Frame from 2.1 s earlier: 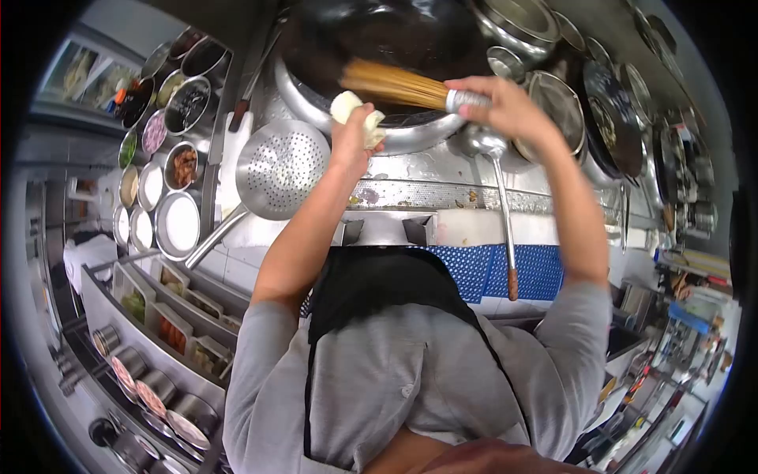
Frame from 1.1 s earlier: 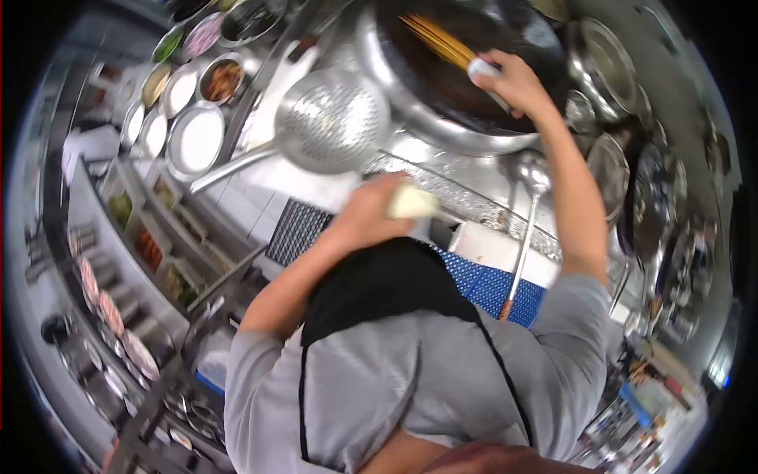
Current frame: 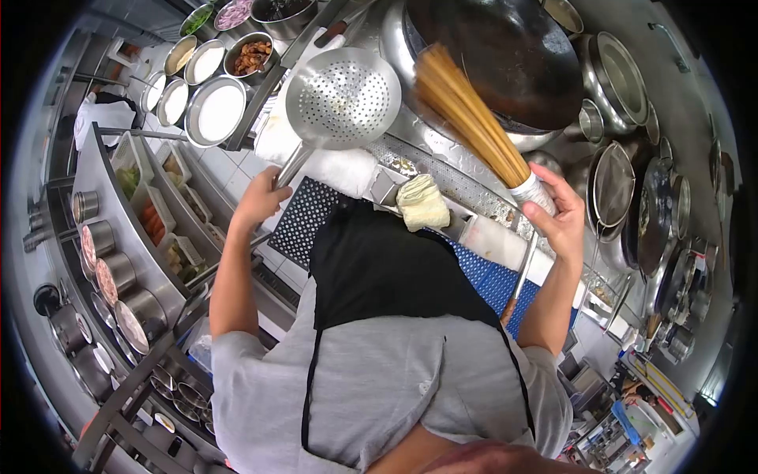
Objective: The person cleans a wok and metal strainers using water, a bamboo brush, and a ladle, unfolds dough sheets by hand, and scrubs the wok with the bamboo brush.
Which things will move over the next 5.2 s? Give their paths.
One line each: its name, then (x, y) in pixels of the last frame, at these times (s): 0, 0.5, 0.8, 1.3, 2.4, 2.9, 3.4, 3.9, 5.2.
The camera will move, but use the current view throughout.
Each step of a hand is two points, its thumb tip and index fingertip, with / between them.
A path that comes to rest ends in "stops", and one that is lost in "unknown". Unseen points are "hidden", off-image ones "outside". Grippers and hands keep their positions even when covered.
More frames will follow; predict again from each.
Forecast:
bamboo wok brush: (488, 130) (454, 154) (475, 177) (499, 194) (571, 268) (575, 303) (585, 306) (594, 291) (582, 256)
perforated steel skimmer: (342, 100) (308, 53) (317, 66) (338, 74) (357, 93) stops
long steel ladle with wooden grip: (526, 258) (526, 258) (526, 258) (526, 258) (526, 258) (526, 258) (532, 238) (486, 164) (459, 42)
left hand: (290, 190)/(285, 183) (264, 178)/(264, 177) (277, 182)/(276, 180) (302, 169)/(300, 164) (457, 248)/(469, 240) (532, 294)/(521, 285) (537, 283)/(532, 274) (473, 245)/(466, 233) (445, 73)/(461, 53)
right hand: (524, 208)/(533, 165) (494, 186)/(485, 154) (514, 203)/(501, 178) (530, 227)/(523, 201) (567, 314)/(575, 296) (569, 343)/(570, 322) (574, 345)/(578, 321) (581, 338)/(586, 307) (568, 305)/(582, 279)

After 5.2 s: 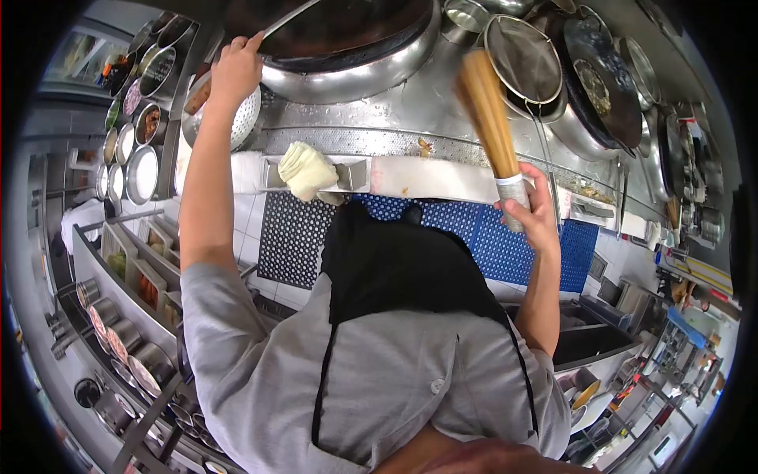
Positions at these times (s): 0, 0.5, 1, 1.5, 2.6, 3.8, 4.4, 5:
bamboo wok brush: (495, 136) (411, 134) (491, 123) (519, 156) (526, 150) (582, 174) (575, 180) (592, 181)
left hand: (256, 57)/(261, 34) (306, 61)/(297, 58) (317, 58)/(311, 62) (319, 56)/(317, 55) (512, 130)/(511, 127) (478, 147)/(484, 145) (472, 147)/(479, 146) (472, 147)/(477, 148)
right hand: (506, 201)/(516, 165) (456, 149)/(435, 126) (538, 146)/(518, 122) (558, 188)/(543, 158) (554, 173)/(544, 149) (603, 198)/(598, 178) (605, 195)/(594, 180) (613, 206)/(608, 185)

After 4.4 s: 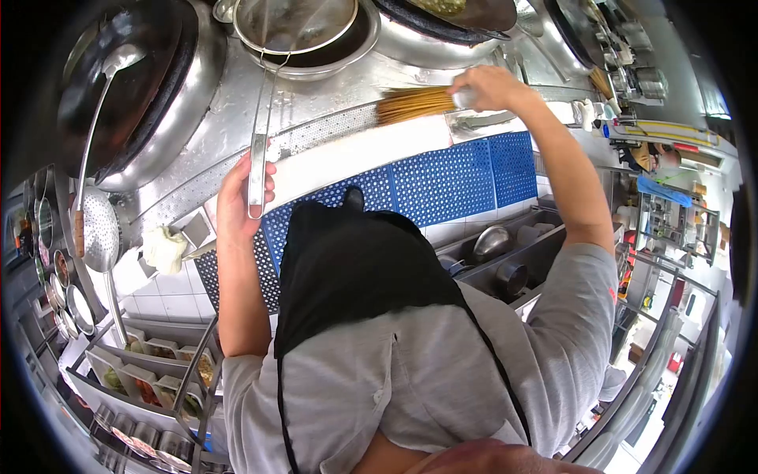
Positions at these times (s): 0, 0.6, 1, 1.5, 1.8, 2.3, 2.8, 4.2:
bamboo wok brush: (429, 103) (459, 91) (453, 91) (475, 91) (479, 95) (483, 93) (315, 145) (327, 120)
long steel ladle with wooden grip: (91, 136) (91, 136) (91, 136) (91, 136) (91, 136) (91, 136) (93, 144) (84, 113)
metal tongs: (512, 62) (512, 62) (512, 62) (512, 62) (512, 62) (512, 62) (512, 62) (532, 74)
left hand: (245, 159)/(266, 145) (244, 160)/(267, 147) (249, 156)/(275, 146) (244, 154)/(271, 144) (238, 161)/(264, 151) (217, 178)/(235, 164) (87, 193)/(69, 184) (225, 170)/(227, 176)
right hand: (477, 101)/(454, 90) (500, 108)/(483, 86) (496, 108)/(479, 88) (513, 100)/(500, 87) (521, 106)/(505, 91) (528, 123)/(517, 94) (361, 171)/(354, 144) (522, 95)/(528, 96)

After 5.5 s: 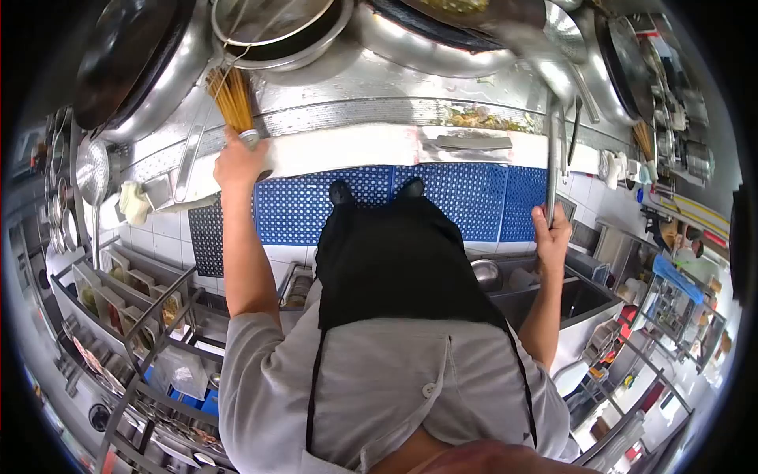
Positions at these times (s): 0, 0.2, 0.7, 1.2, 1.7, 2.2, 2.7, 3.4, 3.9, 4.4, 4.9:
bamboo wok brush: (239, 115) (248, 120) (363, 155) (416, 137) (521, 105) (560, 124) (535, 104) (445, 124) (457, 120) (470, 115) (482, 111)
long steel ladle with wooden grip: (553, 148) (519, 145) (518, 132) (542, 139) (597, 161) (608, 188) (596, 172) (558, 135) (567, 128) (582, 153) (540, 129)
left hand: (266, 144)/(227, 130) (266, 145)/(236, 130) (386, 192)/(357, 168) (420, 186)/(396, 149) (502, 126)/(513, 94) (543, 124)/(556, 117) (519, 108)/(534, 93) (446, 147)/(432, 113) (460, 100)/(456, 97) (536, 119)/(532, 114) (478, 113)/(488, 96)
right hand: (535, 208)/(540, 220) (547, 202)/(556, 209) (561, 146)/(564, 150) (573, 169)/(574, 175) (609, 199)/(595, 206) (608, 226)/(592, 228) (602, 209)/(587, 214) (587, 182)/(583, 191) (592, 172)/(590, 176) (596, 194)/(593, 200) (576, 167)/(574, 164)

